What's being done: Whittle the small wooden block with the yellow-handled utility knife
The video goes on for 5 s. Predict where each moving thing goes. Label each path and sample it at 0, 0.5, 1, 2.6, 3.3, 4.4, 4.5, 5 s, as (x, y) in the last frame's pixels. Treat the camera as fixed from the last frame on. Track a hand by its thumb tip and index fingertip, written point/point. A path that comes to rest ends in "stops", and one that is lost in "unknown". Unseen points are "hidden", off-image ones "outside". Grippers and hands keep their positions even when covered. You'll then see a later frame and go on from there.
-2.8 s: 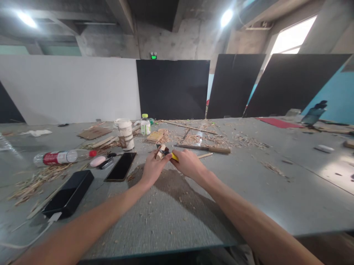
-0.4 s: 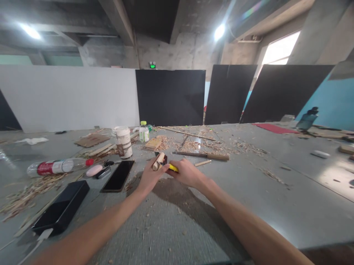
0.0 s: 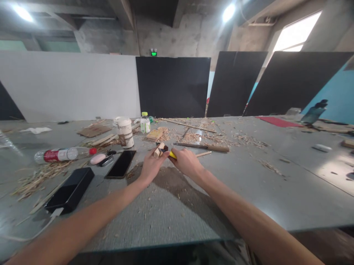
yellow-handled utility knife: (172, 155) (172, 150) (172, 153) (179, 148) (175, 149) (172, 156) stops
right hand: (170, 156)/(172, 155) (172, 155)/(175, 155) (168, 156)/(171, 156) (173, 150)/(178, 155) (168, 154)/(172, 158) (170, 150)/(176, 162) stops

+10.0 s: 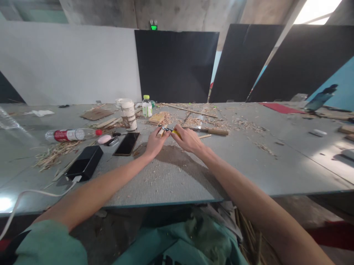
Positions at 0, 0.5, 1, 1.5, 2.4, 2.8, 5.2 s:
small wooden block: (162, 131) (161, 131) (165, 133) (164, 132) (163, 138) (162, 140) hidden
yellow-handled utility knife: (174, 132) (173, 131) (188, 128) (176, 133) (178, 131) (178, 131) (200, 123)
left hand: (170, 131)/(169, 132) (169, 129)/(168, 132) (172, 135)/(172, 133) (168, 137)/(170, 131) (168, 134)/(168, 134) (159, 127)/(167, 130) unknown
right hand: (172, 132)/(174, 134) (173, 131)/(176, 137) (190, 124)/(190, 134) (177, 128)/(180, 137) (179, 126)/(180, 137) (178, 127)/(180, 138) (200, 119)/(201, 130)

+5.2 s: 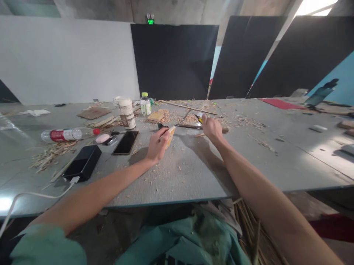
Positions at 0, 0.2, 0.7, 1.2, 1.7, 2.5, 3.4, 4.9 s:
small wooden block: hidden (164, 133) (164, 131) (167, 134) (166, 131) (175, 138) (164, 131) (167, 127)
yellow-handled utility knife: (201, 120) (187, 124) (181, 128) (187, 123) (183, 126) (198, 120) (183, 132) (186, 132)
right hand: (201, 116)/(201, 128) (184, 122)/(187, 130) (180, 123)/(185, 135) (189, 120)/(190, 130) (184, 120)/(186, 132) (199, 115)/(197, 127) (180, 123)/(187, 137) (174, 130)/(175, 132)

